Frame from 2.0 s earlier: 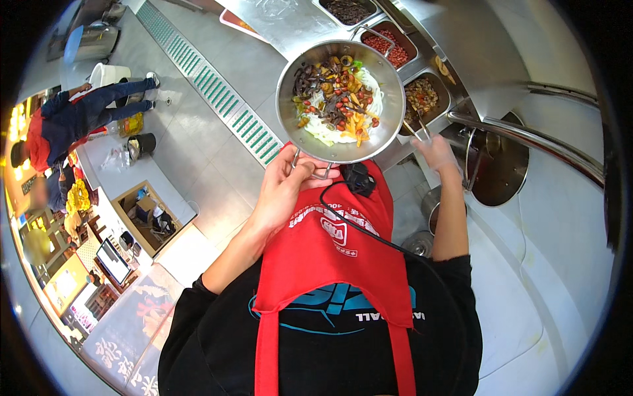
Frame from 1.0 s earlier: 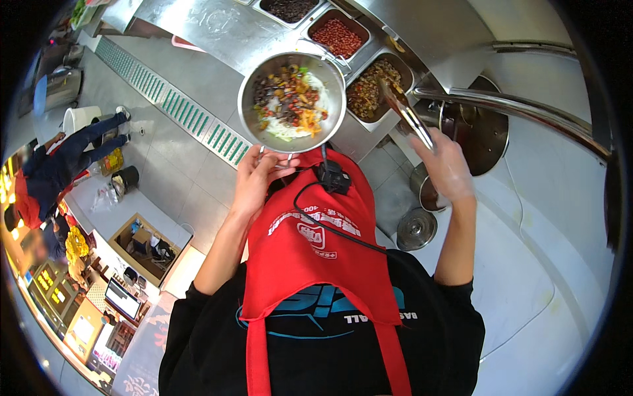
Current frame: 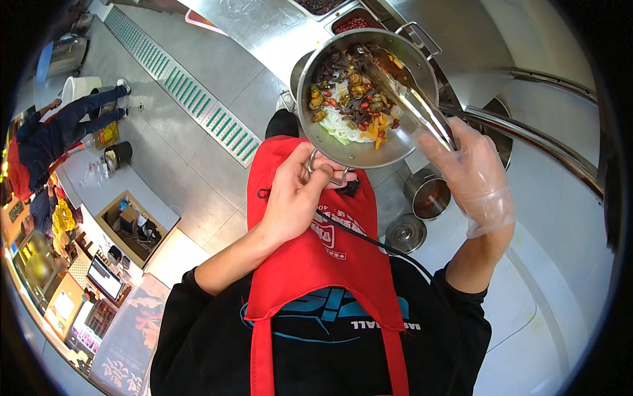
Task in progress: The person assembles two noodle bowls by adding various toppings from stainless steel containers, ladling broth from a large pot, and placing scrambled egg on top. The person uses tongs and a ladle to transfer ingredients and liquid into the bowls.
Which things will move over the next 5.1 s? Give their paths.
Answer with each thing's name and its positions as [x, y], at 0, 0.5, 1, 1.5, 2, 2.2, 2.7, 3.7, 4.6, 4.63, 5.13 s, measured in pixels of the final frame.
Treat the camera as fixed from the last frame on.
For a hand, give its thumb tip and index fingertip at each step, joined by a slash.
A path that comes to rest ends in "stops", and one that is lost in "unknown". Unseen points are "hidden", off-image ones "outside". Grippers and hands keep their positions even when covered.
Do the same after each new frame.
steel two-handled bowl of noodles and toppings: [367, 98] [359, 98] [279, 91] [277, 95] [279, 96] [284, 95] [294, 94] [293, 97] [271, 100] [271, 99] [305, 86]
metal tongs: [410, 101] [456, 112] [416, 121] [401, 119] [385, 114] [382, 111] [393, 116] [412, 115] [391, 107] [394, 106] [364, 108]
left hand: [325, 164]/[337, 155] [321, 165]/[332, 154] [264, 154]/[270, 145] [264, 158]/[271, 151] [267, 158]/[274, 150] [267, 157]/[275, 149] [272, 156]/[280, 149] [266, 158]/[274, 148] [252, 158]/[260, 151] [253, 158]/[261, 151] [268, 142]/[277, 138]
right hand: [428, 139]/[442, 141] [467, 162]/[465, 159] [419, 135]/[417, 148] [402, 125]/[408, 127] [392, 124]/[398, 125] [391, 122]/[398, 118] [400, 134]/[412, 147] [413, 136]/[423, 138] [394, 124]/[407, 130] [400, 126]/[412, 130] [383, 159]/[401, 149]

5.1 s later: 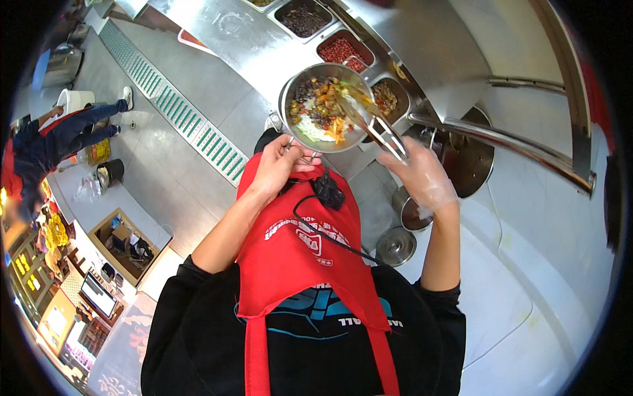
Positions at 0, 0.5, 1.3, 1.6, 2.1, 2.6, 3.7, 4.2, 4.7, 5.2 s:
steel two-handled bowl of noodles and toppings: [327, 107] [322, 104] [317, 90] [339, 104] [358, 169] [353, 171] [388, 189] [388, 195] [404, 195] [448, 185]
metal tongs: [374, 123] [400, 127] [384, 134] [378, 136] stops
long-handled steel ladle: [448, 150] [448, 150] [448, 150] [448, 150] [456, 159] [437, 170] [446, 143] [453, 159] [457, 166] [494, 189]
left hand: [298, 149]/[304, 146] [293, 148]/[301, 140] [285, 117]/[290, 116] [305, 125]/[310, 126] [339, 202]/[342, 198] [336, 202]/[340, 200] [381, 218]/[383, 215] [382, 223]/[384, 220] [396, 224]/[398, 219] [434, 206]/[435, 206]
right hand: [389, 157]/[400, 151] [395, 144]/[400, 151] [393, 181]/[416, 187] [432, 195]/[448, 209] [443, 170]/[443, 173] [450, 186]/[449, 196] [461, 167]/[460, 162] [467, 176]/[464, 173] [473, 195]/[471, 205] [500, 227]/[492, 237]

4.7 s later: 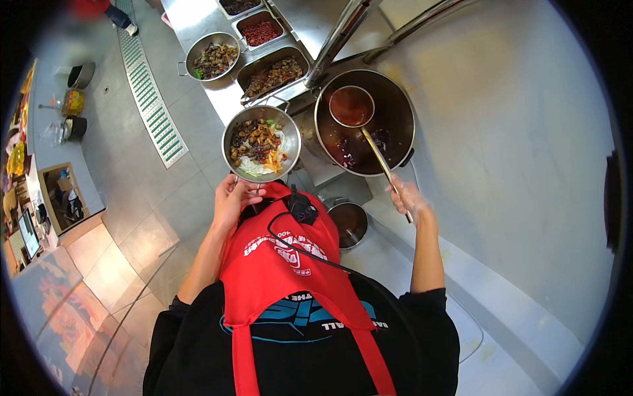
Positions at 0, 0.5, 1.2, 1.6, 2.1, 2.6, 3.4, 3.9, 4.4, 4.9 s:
steel two-handled bowl of noodles and toppings: [261, 144] [328, 132] [358, 120] [359, 117] [358, 119] [351, 120] [296, 135] [294, 136] [308, 135] [333, 130]
long-handled steel ladle: [363, 129] [411, 141] [426, 144] [428, 142] [425, 139] [418, 144] [361, 140] [373, 139] [387, 140] [421, 156]
left hand: [245, 181]/[252, 178] [303, 162]/[309, 165] [341, 142]/[345, 147] [340, 139]/[345, 144] [337, 142]/[342, 147] [326, 143]/[333, 146] [274, 168]/[278, 169] [271, 171]/[276, 170] [284, 168]/[287, 165] [309, 157]/[314, 158]
right hand: [392, 174]/[391, 192] [433, 213]/[422, 233] [436, 225]/[427, 241] [432, 227]/[428, 241] [426, 225]/[422, 235] [429, 204]/[416, 217] [378, 170]/[375, 167] [384, 168]/[382, 166] [401, 182]/[394, 198] [428, 228]/[417, 245]

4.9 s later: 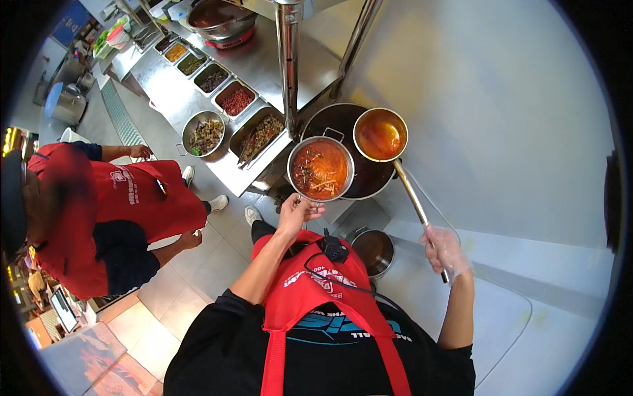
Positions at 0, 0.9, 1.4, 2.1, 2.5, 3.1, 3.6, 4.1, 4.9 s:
steel two-handled bowl of noodles and toppings: [320, 168] [327, 162] [321, 164] [294, 166] [228, 167] [164, 113] [175, 101] stops
long-handled steel ladle: [396, 161] [377, 152] [375, 152] [379, 161] [355, 159] [360, 165] [368, 176] [364, 178] [369, 167]
left hand: [307, 198]/[313, 198] [314, 192]/[319, 190] [309, 196]/[314, 194] [282, 202]/[287, 198] [225, 207]/[230, 201] [160, 144]/[166, 140] [171, 124]/[176, 122] [176, 123]/[181, 123] [194, 154]/[194, 157]
right hand: [429, 223]/[426, 243] [416, 234]/[422, 244] [412, 236]/[418, 242] [402, 211]/[392, 227] [373, 197]/[367, 213] [372, 198]/[365, 210] [376, 207]/[368, 220] [369, 207]/[362, 221] [365, 200]/[357, 212]

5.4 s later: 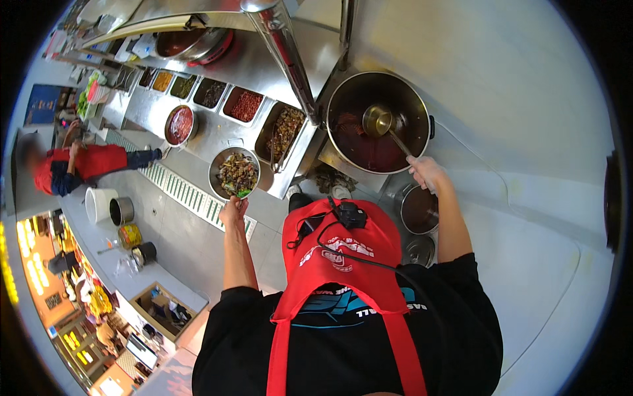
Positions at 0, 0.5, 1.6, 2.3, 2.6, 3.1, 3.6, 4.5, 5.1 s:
steel two-handled bowl of noodles and toppings: [234, 173] [282, 215] [301, 203] [314, 199] [334, 172] [355, 144] [351, 128] [351, 130] [349, 135]
long-handled steel ladle: [391, 134] [382, 124] [391, 143] [381, 131] [405, 122] [417, 123] [420, 119] [414, 105] [412, 110]
left hand: [237, 197]/[237, 200] [279, 244]/[280, 248] [293, 231]/[288, 243] [302, 227]/[294, 239] [318, 197]/[308, 208] [345, 164]/[336, 173] [345, 148]/[340, 157] [346, 150]/[341, 159] [343, 156]/[341, 163]
right hand: [408, 157]/[412, 172] [400, 135]/[406, 144] [420, 157]/[425, 157] [422, 159]/[425, 177] [455, 167]/[457, 187] [473, 184]/[475, 205] [472, 186]/[475, 205] [462, 190]/[470, 204] [456, 193]/[457, 204]

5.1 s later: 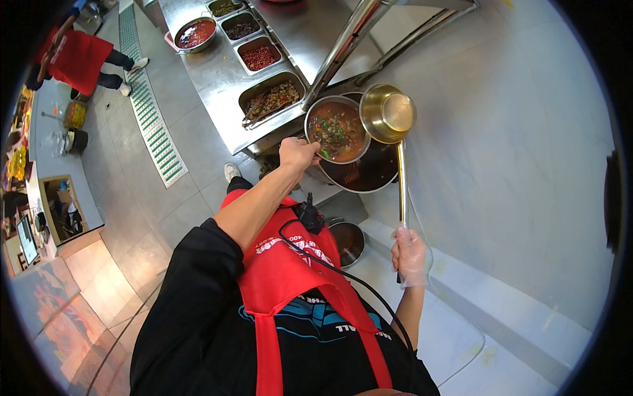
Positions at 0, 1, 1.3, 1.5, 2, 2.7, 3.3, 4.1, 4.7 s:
steel two-handled bowl of noodles and toppings: [337, 130] [277, 138] [251, 143] [235, 139] [207, 94] [219, 74] stops
long-handled steel ladle: [401, 143] [357, 146] [341, 151] [336, 155] [337, 159] [351, 168] [353, 162] [315, 164] [246, 89]
left hand: [316, 146]/[311, 151] [246, 165]/[237, 170] [227, 173]/[227, 178] [216, 171]/[216, 175] [194, 128]/[187, 133] [203, 100]/[203, 107] [148, 226]/[144, 233] [162, 199]/[159, 200] [152, 202]/[152, 205]
right hand: [400, 228]/[395, 239] [359, 174]/[360, 181] [349, 175]/[352, 190] [347, 176]/[349, 190] [349, 185]/[347, 201] [352, 209]/[344, 220] [343, 210]/[327, 220] [318, 241]/[302, 253] [249, 152]/[241, 171]

